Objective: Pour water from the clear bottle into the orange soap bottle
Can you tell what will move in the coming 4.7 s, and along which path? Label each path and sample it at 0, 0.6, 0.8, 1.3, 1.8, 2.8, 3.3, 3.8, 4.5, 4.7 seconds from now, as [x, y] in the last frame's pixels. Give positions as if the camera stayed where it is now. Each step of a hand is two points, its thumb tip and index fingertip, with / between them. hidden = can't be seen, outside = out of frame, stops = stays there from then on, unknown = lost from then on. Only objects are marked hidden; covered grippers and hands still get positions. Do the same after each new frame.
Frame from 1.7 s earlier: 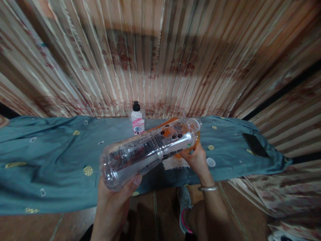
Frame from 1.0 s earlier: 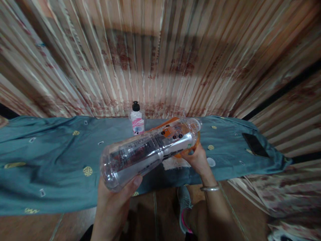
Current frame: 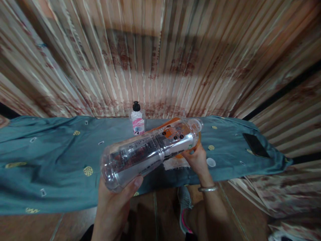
left hand: [144, 169]/[131, 152] [142, 170]/[129, 153] [141, 171]/[130, 154] [141, 170]/[129, 153] [141, 169]/[129, 153] [142, 170]/[127, 148] [141, 170]/[123, 145] [143, 171]/[126, 146] [142, 169]/[124, 145] [141, 170]/[123, 144]

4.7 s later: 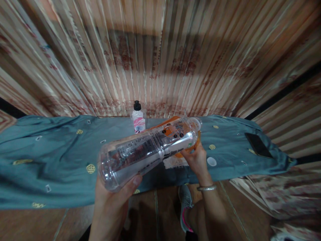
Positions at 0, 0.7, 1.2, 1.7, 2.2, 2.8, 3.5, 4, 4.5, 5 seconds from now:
left hand: [141, 167]/[124, 143] [142, 167]/[125, 143] [142, 169]/[126, 144] [143, 167]/[124, 143] [142, 167]/[123, 142] [141, 167]/[127, 151] [141, 167]/[128, 147] stops

